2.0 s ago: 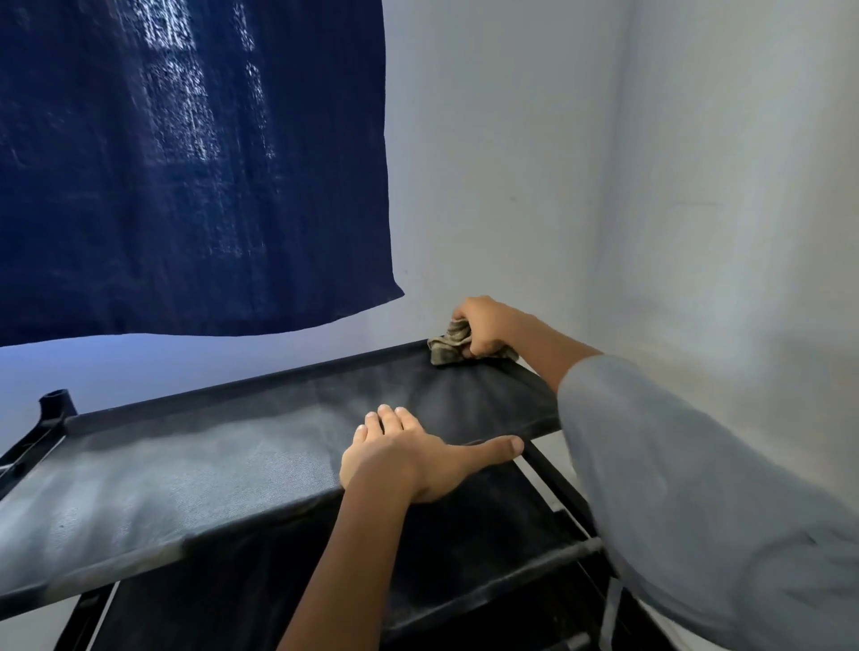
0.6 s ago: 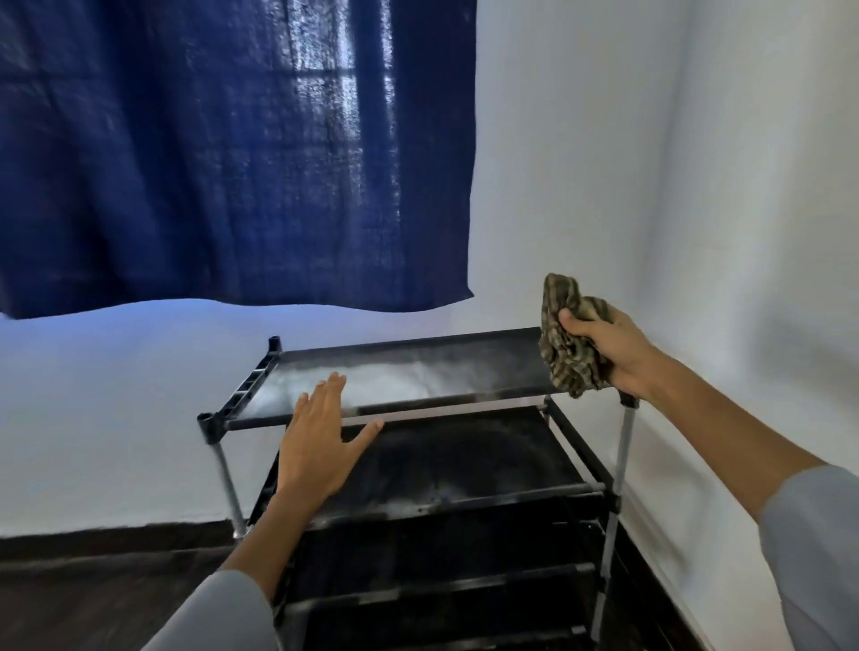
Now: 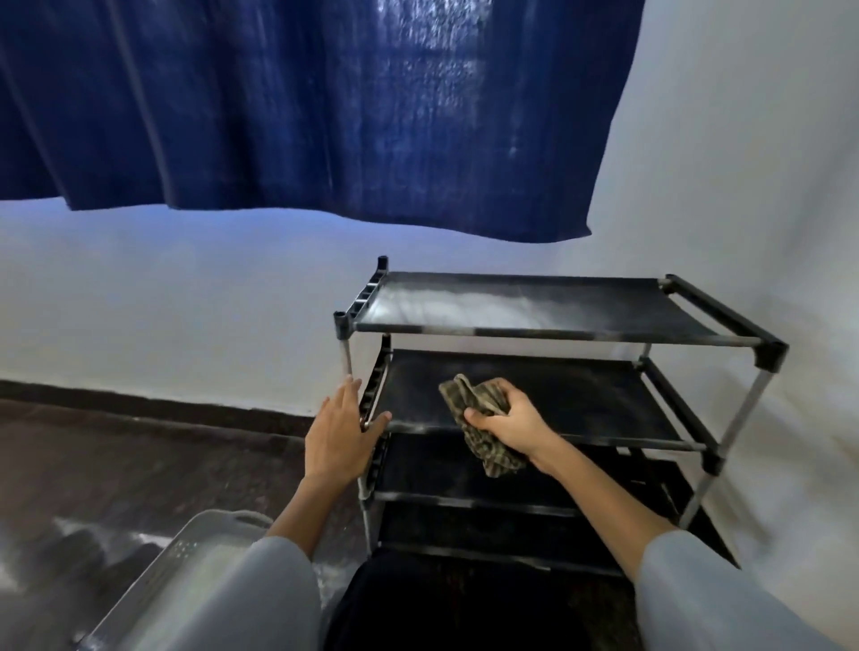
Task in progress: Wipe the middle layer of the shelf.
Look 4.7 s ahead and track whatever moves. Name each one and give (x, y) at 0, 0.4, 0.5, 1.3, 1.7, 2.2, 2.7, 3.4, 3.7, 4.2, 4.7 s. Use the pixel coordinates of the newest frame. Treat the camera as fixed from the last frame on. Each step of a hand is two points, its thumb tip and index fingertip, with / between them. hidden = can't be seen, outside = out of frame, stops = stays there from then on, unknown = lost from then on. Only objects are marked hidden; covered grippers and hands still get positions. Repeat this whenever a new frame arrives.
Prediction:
olive patterned cleaning cloth: (483, 423) (422, 388) (406, 388) (402, 408) (475, 418) (399, 397) (402, 392) (400, 371) (407, 384) (406, 358) (423, 414)
left hand: (387, 409)/(355, 379) (410, 436)/(393, 405) (414, 425)/(383, 397) (423, 421)/(366, 395) (425, 420)/(367, 395) (426, 419)/(369, 395) (428, 419)/(371, 396) (428, 419)/(387, 406) (428, 421)/(384, 409) (429, 422)/(387, 408) (432, 426)/(392, 413)
right hand: (461, 413)/(474, 397) (422, 401)/(422, 381) (406, 405)/(399, 387) (400, 414)/(387, 410) (470, 424)/(464, 424) (401, 399)/(392, 392) (402, 397)/(397, 390) (403, 373)/(397, 368) (402, 388)/(403, 380) (417, 361)/(416, 349) (415, 419)/(417, 409)

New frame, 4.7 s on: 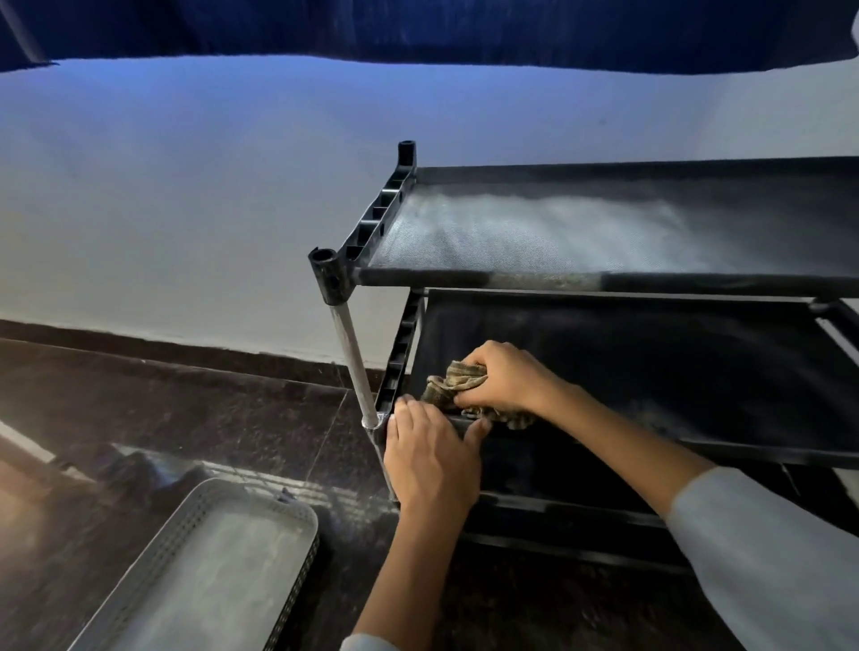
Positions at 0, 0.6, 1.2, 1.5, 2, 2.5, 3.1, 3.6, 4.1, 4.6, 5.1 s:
olive patterned cleaning cloth: (464, 389) (519, 400) (512, 312) (690, 334) (476, 340) (626, 329) (522, 325) (493, 355) (670, 412) (467, 401) (723, 422)
left hand: (479, 414)/(418, 389) (482, 416)/(413, 380) (486, 416)/(425, 391) (486, 415)/(424, 390) (510, 425)/(444, 366) (518, 427)/(448, 368) (518, 427)/(451, 369) (515, 426)/(447, 367) (514, 429)/(439, 381) (506, 429)/(415, 350) (525, 436)/(419, 354)
right hand: (454, 398)/(456, 381) (511, 416)/(509, 403) (539, 308)/(530, 292) (702, 339)/(711, 318) (479, 318)/(483, 307) (633, 333)/(656, 314) (533, 315)/(536, 309) (512, 348)/(529, 339) (676, 387)/(675, 379) (476, 408)/(447, 392) (737, 414)/(717, 416)

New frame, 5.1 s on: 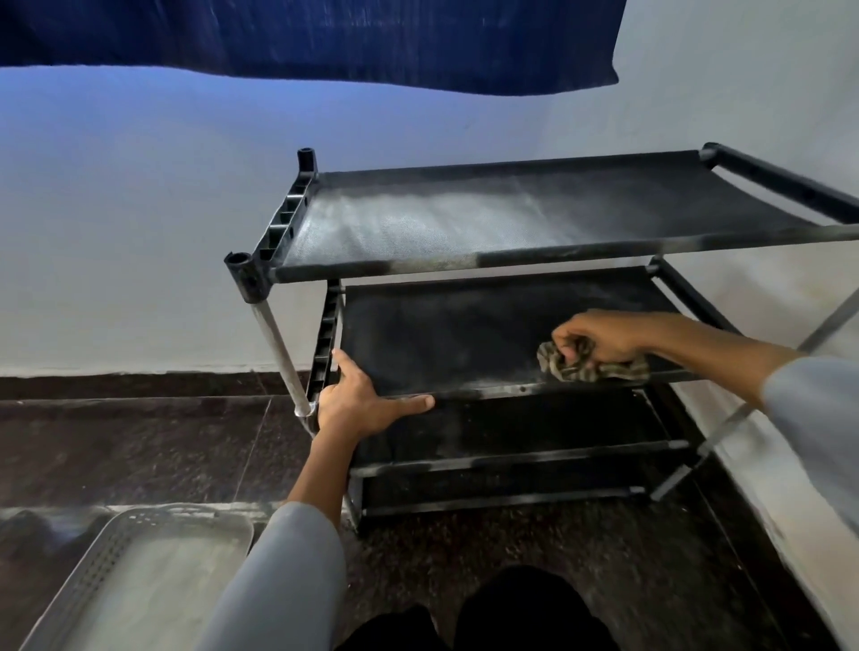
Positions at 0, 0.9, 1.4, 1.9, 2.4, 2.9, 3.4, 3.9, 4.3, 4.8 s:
olive patterned cleaning cloth: (580, 364) (510, 365) (559, 361) (483, 363) (459, 367) (600, 355) (498, 330) (638, 287) (566, 299) (550, 342)
left hand: (433, 400)/(333, 345) (432, 401)/(336, 342) (433, 400)/(338, 343) (431, 402)/(335, 342) (431, 401)/(336, 344) (437, 403)/(360, 358) (558, 409)/(484, 332) (579, 398)/(477, 335) (584, 392)/(480, 337) (586, 395)/(479, 336)
right hand: (590, 356)/(574, 359) (504, 369)/(498, 382) (544, 390)/(557, 366) (487, 376)/(496, 369) (470, 377)/(459, 375) (607, 367)/(614, 340) (487, 336)/(493, 326) (636, 310)/(662, 279) (572, 315)/(572, 294) (553, 360)/(551, 331)

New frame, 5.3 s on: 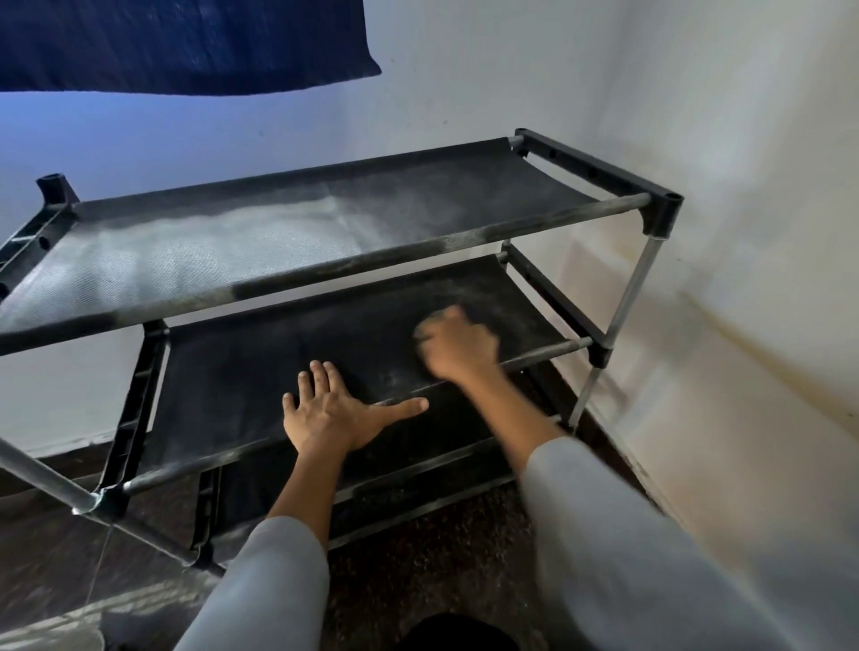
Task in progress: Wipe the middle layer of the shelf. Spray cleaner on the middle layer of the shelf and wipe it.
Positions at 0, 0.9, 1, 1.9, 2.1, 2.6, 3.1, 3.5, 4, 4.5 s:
olive patterned cleaning cloth: (431, 330) (255, 446) (148, 535) outside outside (208, 539) (515, 380) (523, 372) (549, 343) (589, 338)
white spray bottle with black trigger: hidden outside outside outside outside outside (327, 612) (374, 542) (441, 490) (488, 469)
left hand: (424, 400)/(323, 358) (197, 577)/(74, 522) outside outside outside outside/(107, 614) (318, 466)/(326, 485) (385, 421)/(390, 437) (458, 389)/(464, 400) (507, 378)/(511, 384)
right hand: (429, 344)/(427, 330) (240, 441)/(239, 412) (125, 536)/(128, 497) outside outside (171, 549)/(184, 506) (498, 359)/(481, 341) (505, 349)/(496, 333) (546, 326)/(536, 312) (587, 316)/(572, 306)

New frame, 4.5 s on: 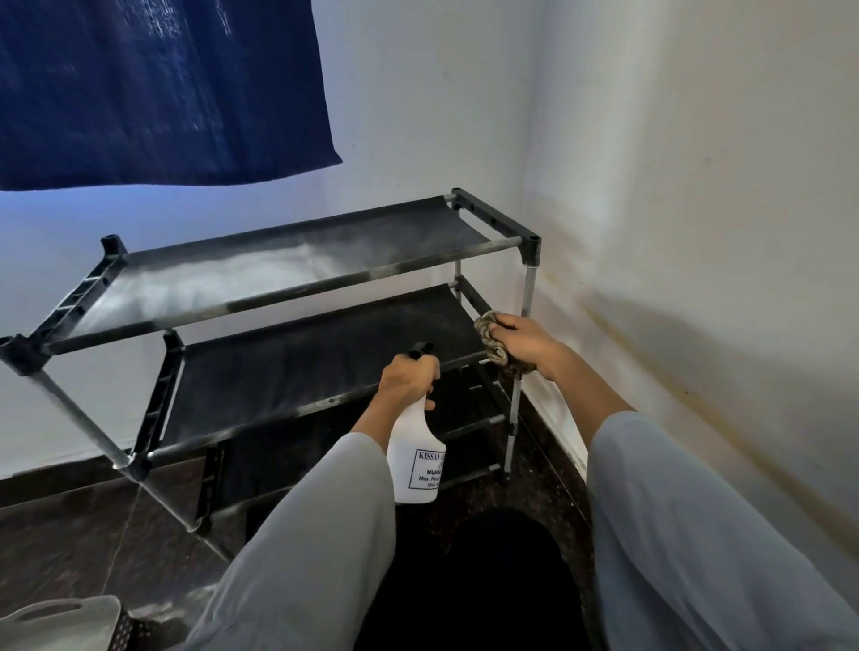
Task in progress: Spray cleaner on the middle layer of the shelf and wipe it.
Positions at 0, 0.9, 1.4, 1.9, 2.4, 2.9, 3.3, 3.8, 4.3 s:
olive patterned cleaning cloth: (495, 341) (464, 347) (382, 365) (425, 352) (362, 371) (344, 379) (448, 300) (454, 299) (384, 347)
white spray bottle with black trigger: (415, 438) (341, 450) (284, 469) (292, 467) (296, 468) (331, 458) (352, 445) (357, 444) (324, 457)
left hand: (431, 371)/(435, 376) (355, 379)/(364, 382) (280, 414)/(283, 399) (286, 425)/(293, 409) (288, 424)/(294, 409) (334, 399)/(335, 381) (348, 401)/(352, 389) (350, 402)/(355, 388) (312, 411)/(315, 401)
right hand: (489, 324)/(485, 318) (462, 332)/(462, 324) (393, 369)/(383, 366) (442, 367)/(428, 363) (378, 385)/(364, 383) (338, 386)/(331, 383) (425, 315)/(440, 305) (454, 312)/(464, 290) (382, 352)/(378, 344)

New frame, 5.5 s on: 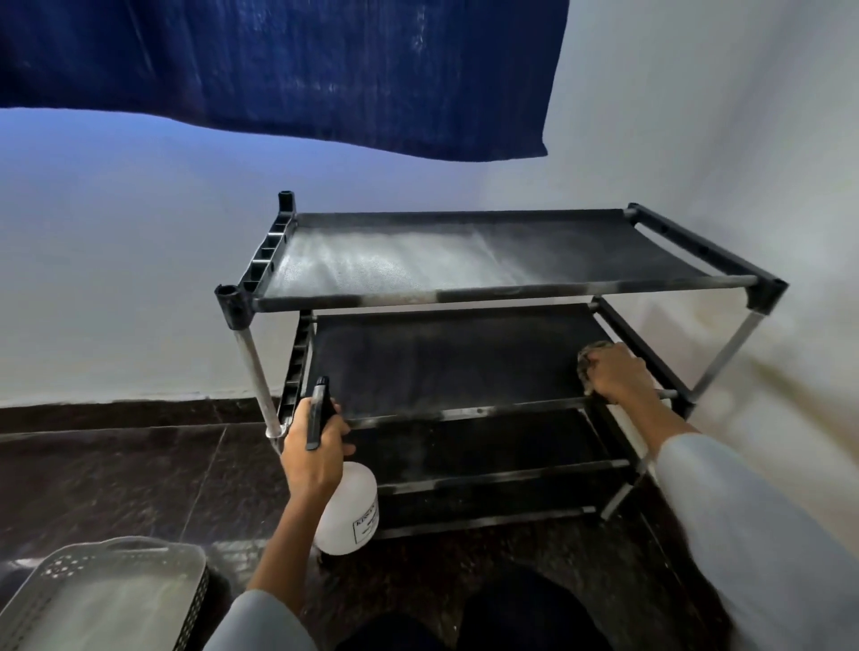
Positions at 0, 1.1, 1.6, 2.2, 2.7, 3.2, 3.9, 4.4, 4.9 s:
olive patterned cleaning cloth: (589, 366) (503, 415) (412, 461) (386, 460) (372, 429) (367, 444) (359, 465) (447, 433) (440, 438)
white spray bottle with black trigger: (342, 490) (360, 586) (288, 643) (295, 643) (327, 619) (327, 617) (359, 606) (357, 610) (379, 596)
left hand: (333, 422)/(340, 412) (355, 490)/(363, 481) (295, 540)/(302, 537) (317, 542)/(310, 543) (323, 533)/(325, 531) (325, 525)/(326, 522) (360, 518)/(360, 511) (372, 516)/(374, 515) (402, 508)/(402, 510)
right hand: (595, 370)/(595, 361) (500, 410)/(499, 381) (419, 485)/(403, 455) (389, 472)/(377, 454) (376, 438)/(372, 425) (363, 444)/(364, 431) (366, 472)/(357, 460) (441, 434)/(448, 421) (437, 441)/(433, 414)

